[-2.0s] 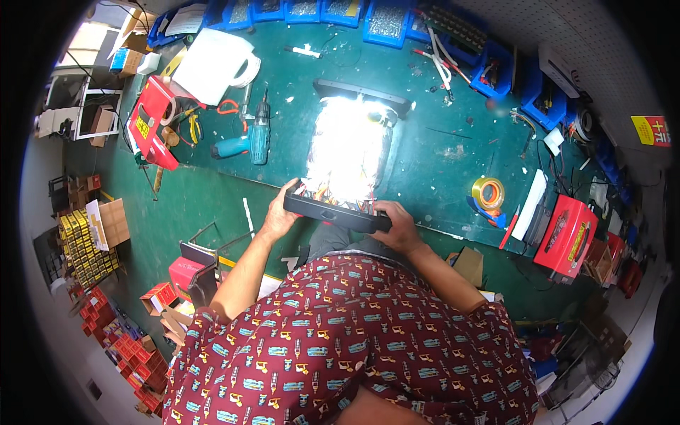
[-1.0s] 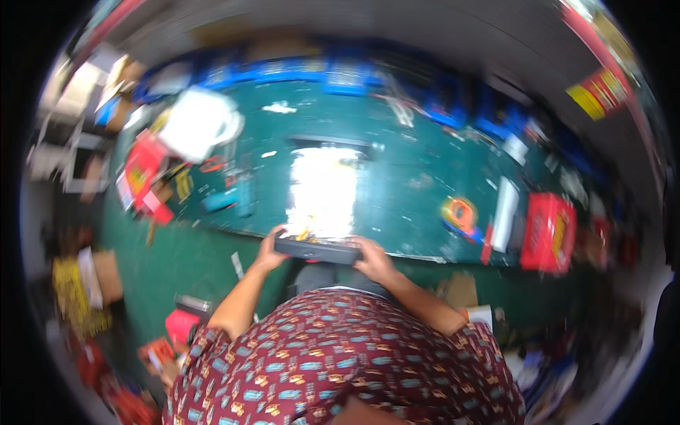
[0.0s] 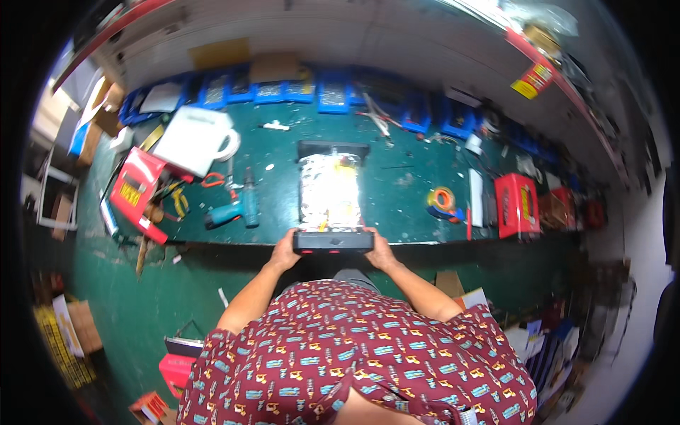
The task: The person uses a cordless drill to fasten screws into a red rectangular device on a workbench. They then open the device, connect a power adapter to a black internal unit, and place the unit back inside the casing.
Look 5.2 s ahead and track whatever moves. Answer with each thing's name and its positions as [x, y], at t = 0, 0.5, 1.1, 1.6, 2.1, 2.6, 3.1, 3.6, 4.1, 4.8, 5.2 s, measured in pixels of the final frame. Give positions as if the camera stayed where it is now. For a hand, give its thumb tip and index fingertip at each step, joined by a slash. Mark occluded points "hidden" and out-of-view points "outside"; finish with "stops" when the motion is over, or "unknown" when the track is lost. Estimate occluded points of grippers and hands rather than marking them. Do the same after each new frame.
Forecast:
black battery unit with foil-wrapped cells: [331, 197] [334, 197] [361, 196] [361, 196] [361, 196] hidden hidden hidden hidden hidden hidden
left hand: [308, 252]/[299, 229] [294, 249]/[291, 232] [275, 265]/[274, 257] [375, 261]/[369, 255] [430, 253]/[429, 247] [476, 268]/[478, 267] [503, 261]/[501, 260] [488, 271]/[486, 271] [483, 270]/[481, 271] [496, 269]/[495, 269] [507, 289]/[506, 289]
right hand: [362, 237]/[363, 228] [351, 247]/[355, 231] [352, 251]/[354, 231] [436, 329]/[436, 328] [388, 355]/[386, 355] [401, 342]/[401, 343] [467, 326]/[464, 326] [431, 355]/[427, 356] [444, 341]/[440, 342] [443, 329]/[438, 330] [446, 340]/[442, 343]

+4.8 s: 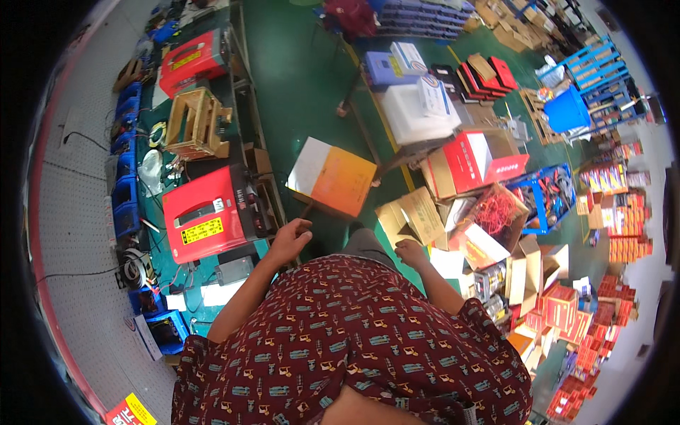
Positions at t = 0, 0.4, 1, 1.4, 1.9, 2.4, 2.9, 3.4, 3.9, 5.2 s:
black power adapter with cable: hidden hidden hidden hidden [200, 17] [200, 17] [200, 17] [200, 17] [197, 19] outside
left hand: [310, 235]/[309, 225] [335, 204]/[335, 195] [338, 126]/[335, 123] [307, 97]/[305, 97] [270, 50]/[269, 52] [263, 35]/[262, 38] [251, 21]/[248, 24] [216, 21]/[207, 25] [211, 18]/[195, 31] outside
right hand: [395, 250]/[396, 249] [408, 243]/[412, 246] [387, 143]/[384, 141] [360, 100]/[357, 102] [328, 50]/[327, 53] [319, 36]/[320, 39] [324, 20]/[324, 22] outside/[298, 3] outside [212, 5]/[224, 20]

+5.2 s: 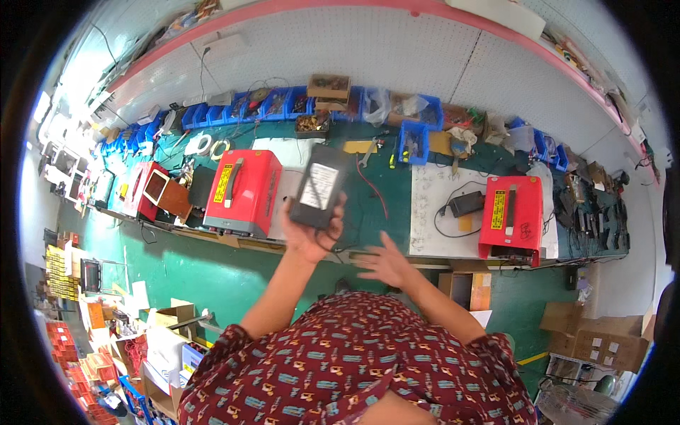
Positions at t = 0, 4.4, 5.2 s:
black power adapter with cable: [319, 187] [76, 212] [86, 214]
left hand: [286, 195]/[332, 184] [81, 216]/[85, 216] [81, 198]/[84, 197]
right hand: [385, 234]/[367, 251] [81, 212]/[89, 214] [92, 216]/[101, 212]

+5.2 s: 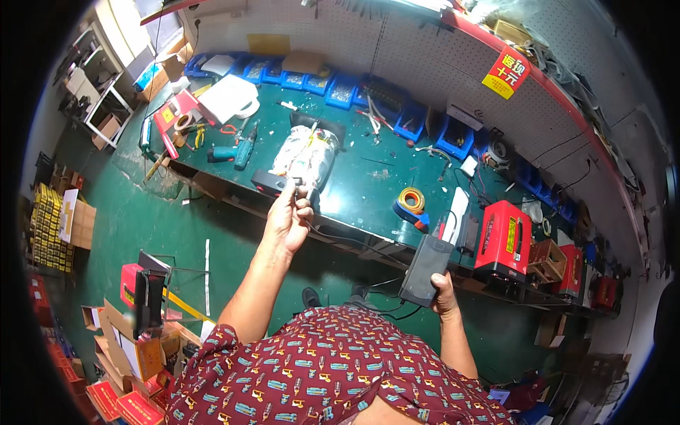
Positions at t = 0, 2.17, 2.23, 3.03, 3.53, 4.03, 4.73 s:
black power adapter with cable: [427, 271] [257, 144] [259, 145] [263, 148] [271, 152] [258, 132] [258, 138]
left hand: [286, 181]/[298, 181] [230, 25]/[233, 29] [232, 24]/[235, 29] [238, 25]/[237, 30] [231, 20]/[230, 23] [235, 23]/[233, 21] [252, 189]/[260, 193]
right hand: [436, 276]/[422, 260] [257, 142]/[272, 149] [258, 145]/[274, 153] [263, 149]/[279, 155] [274, 157]/[287, 163] [257, 147]/[254, 155] [287, 168]/[269, 171]

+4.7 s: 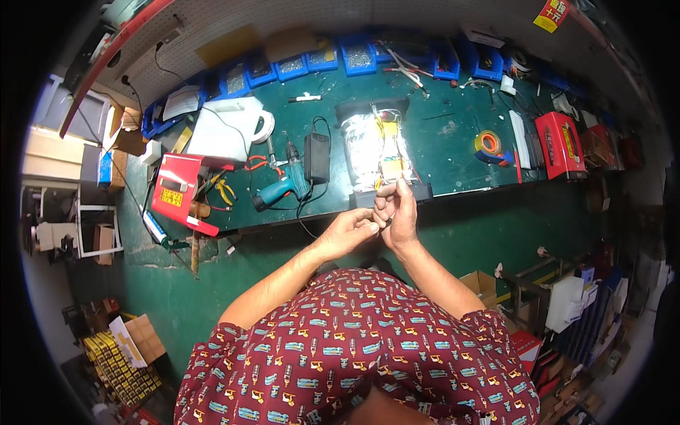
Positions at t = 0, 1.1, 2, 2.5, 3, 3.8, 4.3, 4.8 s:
black battery unit with foil-wrapped cells: [379, 152] [379, 152] [378, 154] [376, 152] [380, 141] [371, 120] [368, 106] [367, 109]
left hand: [379, 226]/[383, 222] [369, 268]/[373, 261] [362, 235]/[365, 234] [359, 234]/[363, 234] [373, 216]/[378, 217] [409, 183]/[410, 187] [407, 184]/[410, 187] [403, 187]/[408, 190]
right hand: [405, 182]/[383, 195] [388, 266]/[387, 253] [412, 203]/[407, 182] [399, 206]/[396, 186] [397, 138]/[389, 120] [385, 93]/[382, 87] [379, 76]/[378, 73] [379, 78]/[379, 76]

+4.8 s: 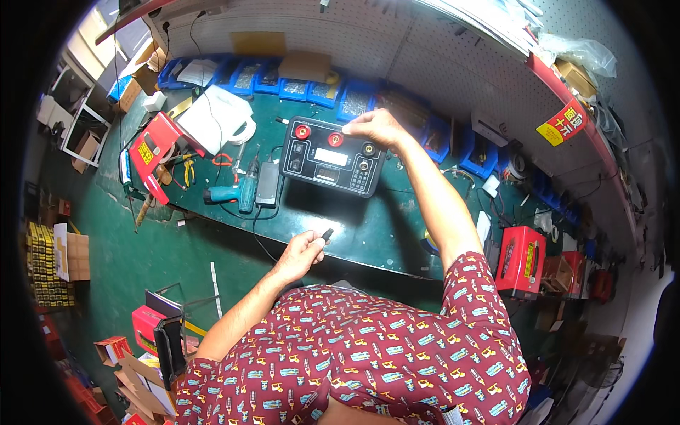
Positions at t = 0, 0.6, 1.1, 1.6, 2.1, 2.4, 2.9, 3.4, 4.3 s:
black battery unit with foil-wrapped cells: [331, 156] [330, 163] [326, 172] [325, 185] [323, 191] stops
left hand: [323, 241]/[328, 246] [328, 241]/[332, 245] [326, 245]/[327, 249] [327, 249]/[328, 252] [325, 247]/[333, 252] [333, 250]/[332, 248] [336, 253]/[330, 246] [336, 253]/[331, 246] [337, 266]/[334, 269]
right hand: [345, 133]/[351, 130] [343, 140]/[348, 136] [336, 157]/[342, 147] [325, 191]/[331, 172] [322, 209]/[329, 186] [321, 209]/[329, 186] [321, 212]/[328, 190] [321, 212]/[328, 189] [316, 240]/[324, 218]

